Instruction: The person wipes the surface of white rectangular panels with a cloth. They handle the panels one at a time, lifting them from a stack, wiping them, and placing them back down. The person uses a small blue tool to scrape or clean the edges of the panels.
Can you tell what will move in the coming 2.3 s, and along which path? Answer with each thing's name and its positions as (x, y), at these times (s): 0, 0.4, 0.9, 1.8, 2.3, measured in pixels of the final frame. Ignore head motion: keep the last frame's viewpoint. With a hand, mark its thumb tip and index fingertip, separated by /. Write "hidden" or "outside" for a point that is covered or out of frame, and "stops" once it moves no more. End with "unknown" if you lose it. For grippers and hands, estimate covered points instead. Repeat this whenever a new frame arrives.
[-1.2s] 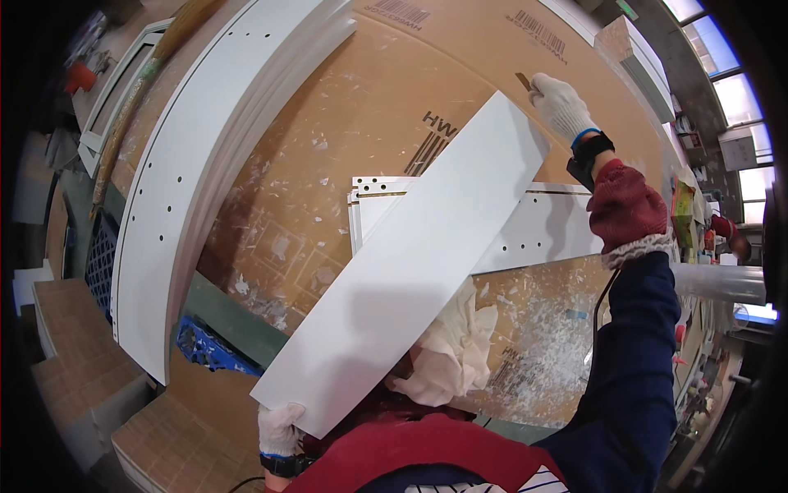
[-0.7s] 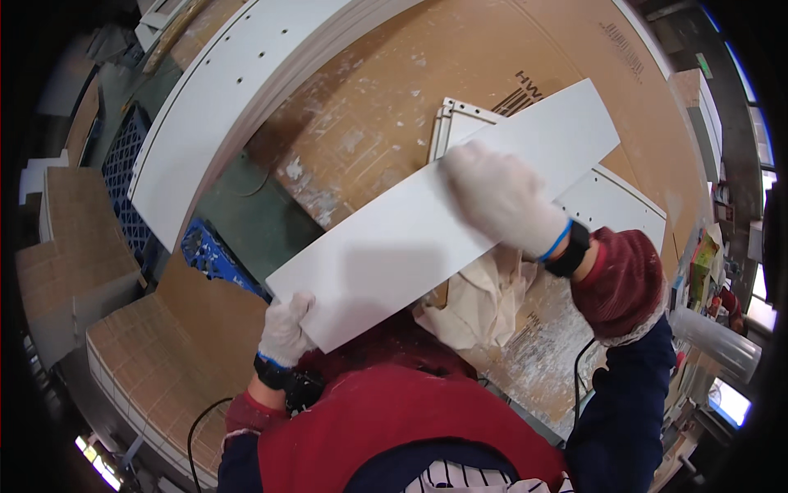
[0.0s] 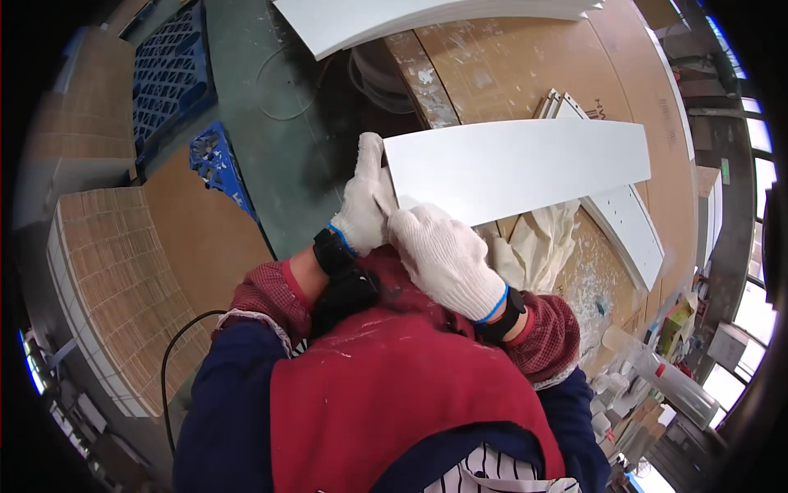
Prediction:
plain white rectangular panel: (529, 166) (522, 167) (524, 176) (532, 186) (533, 184)
small metal scraper blade: (383, 210) (409, 216) (416, 241) (405, 236) (459, 213)
left hand: (389, 148)/(428, 150) (391, 141)/(439, 148) (405, 148)/(451, 151) (413, 154)/(465, 161) (414, 151)/(468, 157)
right hand: (406, 241)/(397, 227) (430, 245)/(427, 236) (427, 265)/(424, 255) (422, 268)/(416, 258) (462, 246)/(460, 237)

